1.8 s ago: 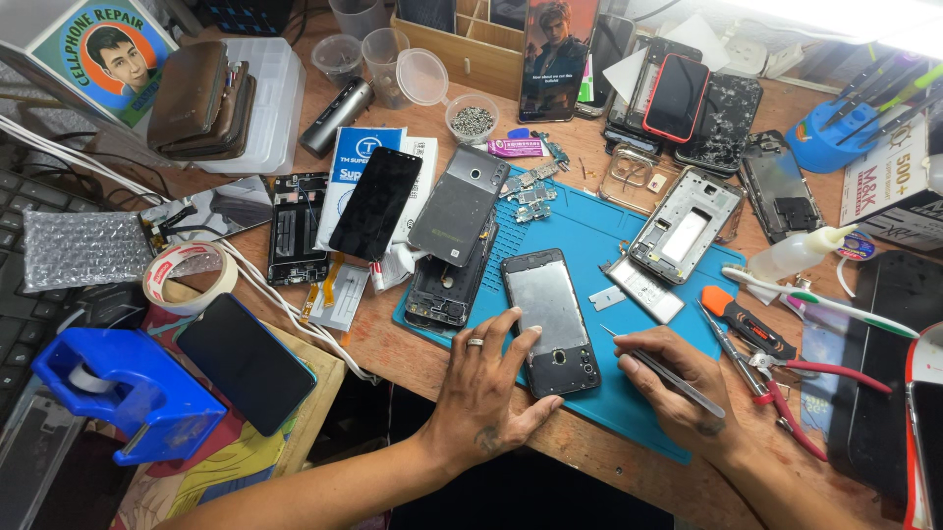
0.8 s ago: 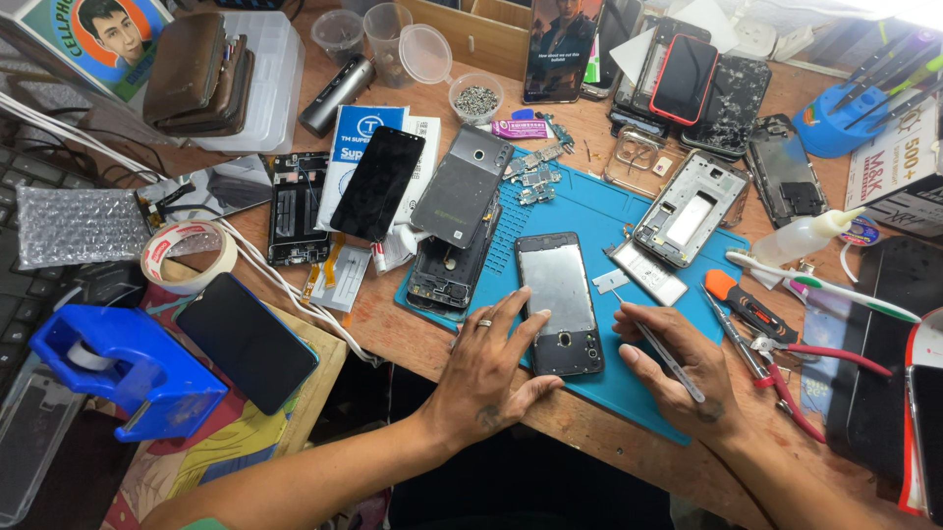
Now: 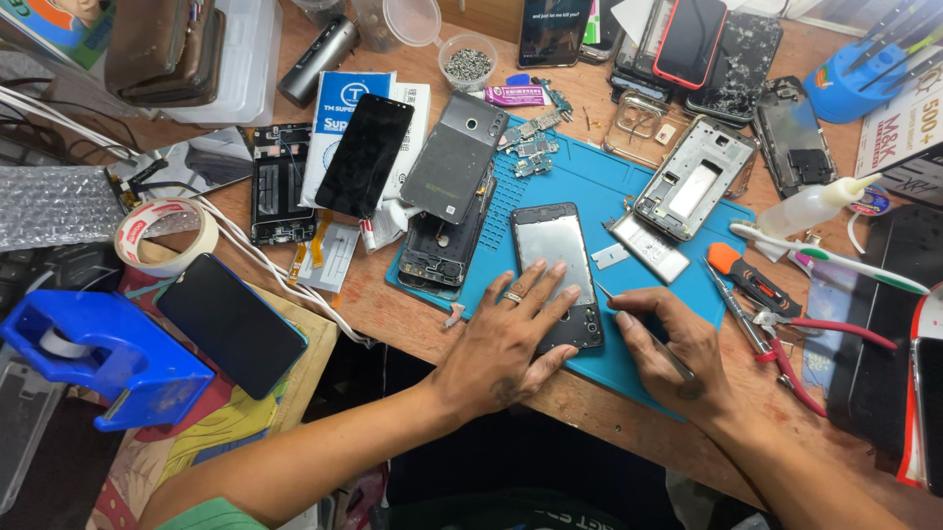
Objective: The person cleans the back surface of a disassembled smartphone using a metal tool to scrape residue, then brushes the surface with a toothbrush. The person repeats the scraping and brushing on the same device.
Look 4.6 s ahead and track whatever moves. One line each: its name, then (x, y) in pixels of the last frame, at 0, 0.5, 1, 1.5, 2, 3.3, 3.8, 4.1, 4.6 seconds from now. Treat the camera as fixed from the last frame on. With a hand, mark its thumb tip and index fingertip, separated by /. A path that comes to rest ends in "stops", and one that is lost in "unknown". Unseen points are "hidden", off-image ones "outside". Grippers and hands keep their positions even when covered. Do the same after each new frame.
thin metal scraping tool: (645, 333) (629, 316) (626, 310) (698, 342) (667, 369) (638, 403) (622, 319) (611, 277) (633, 363)
left hand: (574, 356)/(573, 291) (573, 355)/(574, 294) (573, 353)/(573, 292) (588, 278)/(586, 237) (584, 347)/(576, 270) (577, 361)/(563, 274) stops
right hand: (625, 316)/(622, 301) (610, 307)/(614, 296) (613, 308)/(611, 292) (672, 322)/(665, 314) (636, 351)/(632, 337) (619, 385)/(612, 359) (603, 310)/(598, 287) (595, 272)/(589, 251) (612, 348)/(604, 320)

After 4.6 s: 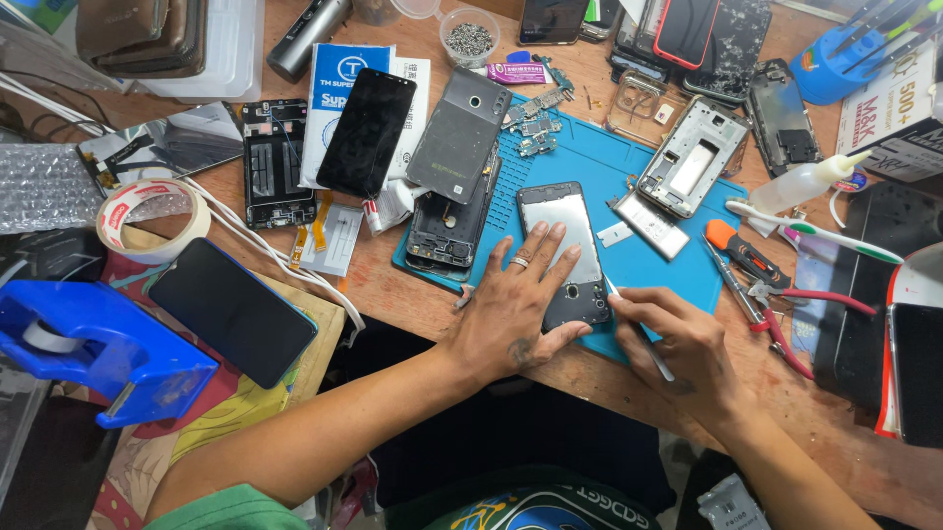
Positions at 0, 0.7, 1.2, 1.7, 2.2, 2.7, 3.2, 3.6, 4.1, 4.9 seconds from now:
disassembled smartphone with silver plate: (563, 256) (562, 256) (563, 254) (582, 271) (563, 302) stops
thin metal scraping tool: (639, 331) (618, 234) (617, 244) (691, 284) (671, 353) (664, 351) stops
left hand: (586, 332)/(573, 248) (586, 335)/(572, 247) (600, 291)/(552, 218) (590, 305)/(579, 217) (584, 332)/(554, 254) stops
right hand: (618, 318)/(610, 290) (599, 224)/(593, 204) (601, 235)/(594, 216) (670, 270)/(667, 244) (649, 335)/(646, 320) stops

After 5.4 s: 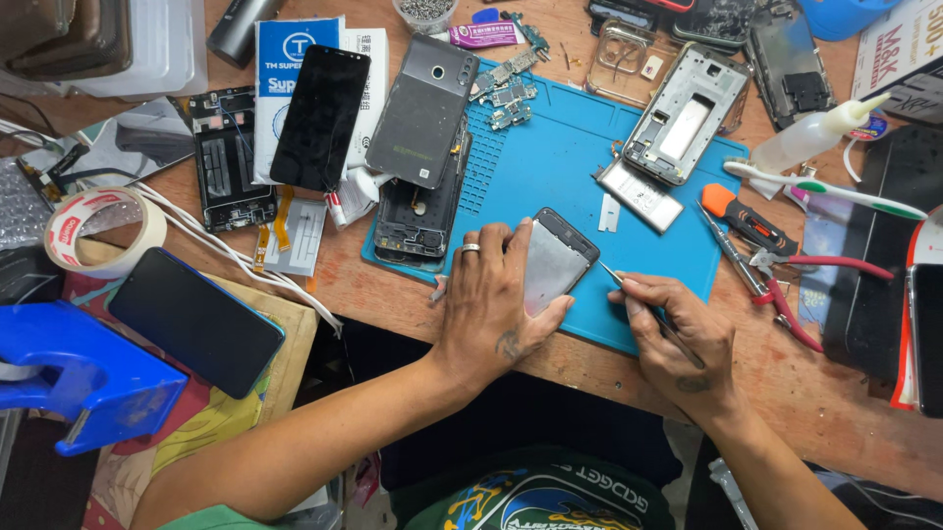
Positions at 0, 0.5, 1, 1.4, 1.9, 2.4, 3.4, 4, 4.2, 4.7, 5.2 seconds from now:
thin metal scraping tool: (654, 317) (612, 323) (651, 310) (638, 278) (631, 280) (608, 272) (538, 297) (611, 263) (597, 275) (577, 287) (582, 293)
left hand: (566, 303)/(521, 222) (561, 312)/(524, 221) (556, 319)/(526, 228) (559, 316)/(523, 225) (562, 313)/(525, 226) (559, 315)/(527, 228) (533, 314)/(508, 241) (557, 317)/(502, 245) (558, 307)/(507, 244) (552, 296)/(515, 262) (553, 297)/(516, 262)
right hand: (632, 300)/(626, 286) (598, 323)/(597, 310) (631, 295)/(627, 280) (608, 263)/(605, 247) (610, 270)/(603, 254) (591, 269)/(584, 252) (531, 274)/(525, 254) (590, 257)/(584, 232) (581, 268)/(574, 246) (565, 273)/(556, 257) (564, 280)/(554, 263)

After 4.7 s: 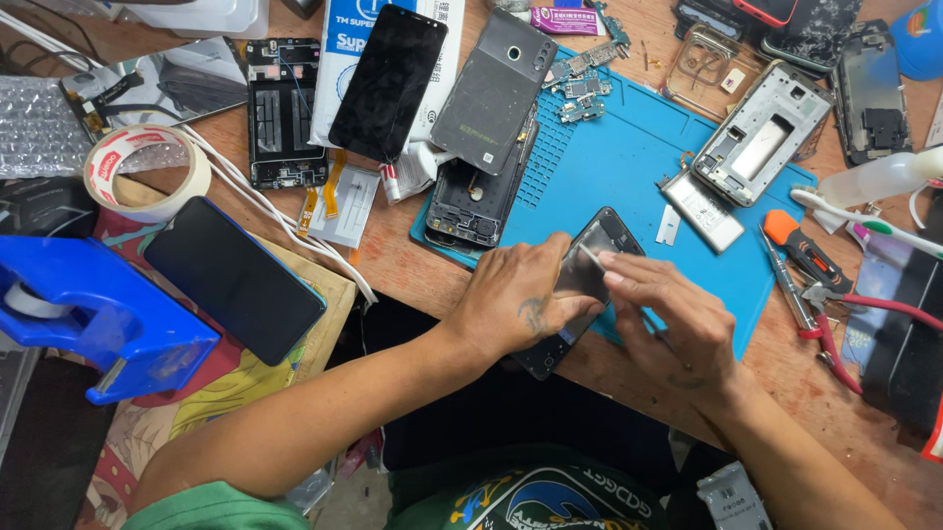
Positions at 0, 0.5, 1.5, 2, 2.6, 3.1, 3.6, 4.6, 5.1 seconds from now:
left hand: (598, 307)/(561, 266) (600, 309)/(563, 266) (600, 313)/(561, 275) (600, 311)/(560, 273) (599, 310)/(561, 270) (600, 311)/(560, 275) (595, 325)/(558, 269) (585, 309)/(565, 268) (579, 306)/(559, 278)
right hand: (617, 286)/(614, 270) (615, 293)/(610, 275) (609, 299)/(608, 280) (611, 298)/(607, 279) (616, 298)/(609, 276) (619, 292)/(614, 273) (616, 298)/(614, 279) (606, 308)/(600, 288) (579, 326)/(588, 295)

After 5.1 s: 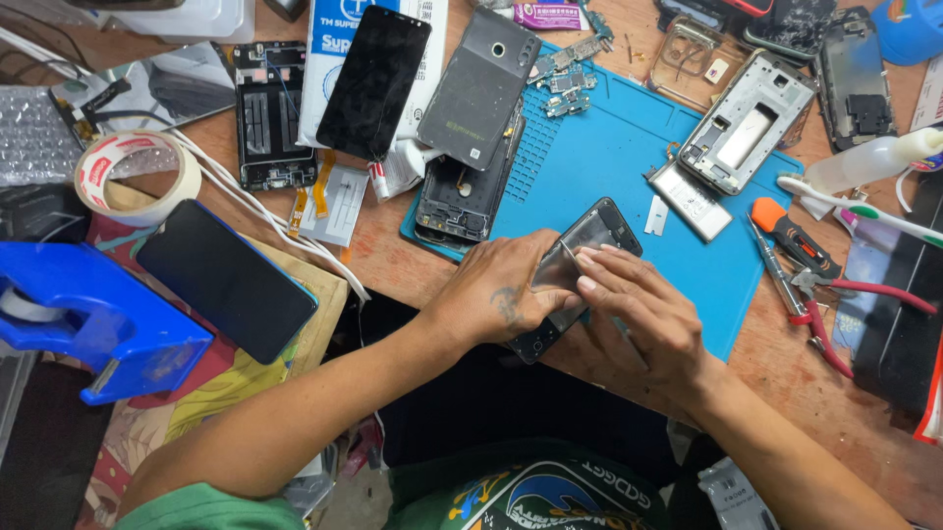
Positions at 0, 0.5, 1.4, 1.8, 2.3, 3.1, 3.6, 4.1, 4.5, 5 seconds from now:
disassembled smartphone with silver plate: (570, 281) (571, 282) (567, 283) (570, 281) (572, 278) (570, 266) (574, 262) stops
thin metal scraping tool: (606, 305) (610, 302) (593, 324) (601, 319) (629, 286) (590, 313) (605, 300) (598, 312) (627, 300) (610, 288)
left hand: (567, 299)/(547, 271) (572, 297)/(547, 266) (559, 291)/(549, 263) (566, 293)/(549, 263) (574, 291)/(544, 250) (569, 277)/(563, 245) (570, 275)/(563, 245) (570, 276)/(564, 247) (568, 279)/(553, 247) (560, 282)/(554, 220)
right hand: (568, 319)/(574, 287) (576, 317)/(579, 284) (583, 315)/(571, 289) (578, 314)/(574, 287) (613, 277)/(610, 257) (589, 299)/(575, 274) (590, 297)/(581, 278) (579, 307)/(573, 284) (597, 288)/(590, 269) (600, 285)/(594, 262)

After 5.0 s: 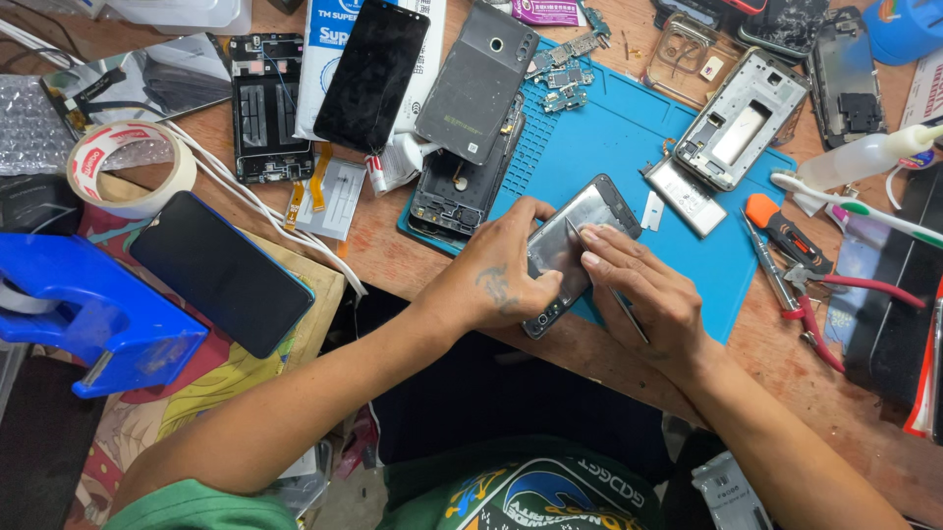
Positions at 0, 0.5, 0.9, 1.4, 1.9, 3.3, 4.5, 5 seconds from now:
disassembled smartphone with silver plate: (572, 255) (580, 239) (581, 242) (583, 239) (587, 233) (593, 220) (598, 228) (598, 228)
thin metal scraping tool: (607, 283) (602, 280) (609, 290) (604, 279) (603, 275) (594, 303) (610, 304) (595, 333)
left hand: (557, 277)/(550, 215) (565, 269)/(550, 183) (571, 266)/(556, 176) (564, 268)/(557, 185) (569, 282)/(564, 182) (572, 263)/(572, 203) (580, 277)/(589, 216) (573, 285)/(578, 218)
right hand: (597, 279)/(591, 257) (581, 284)/(570, 260) (583, 277)/(573, 260) (587, 282)/(573, 263) (589, 273)/(580, 252) (579, 287)/(575, 265) (591, 269)/(592, 251) (573, 318)/(564, 300)

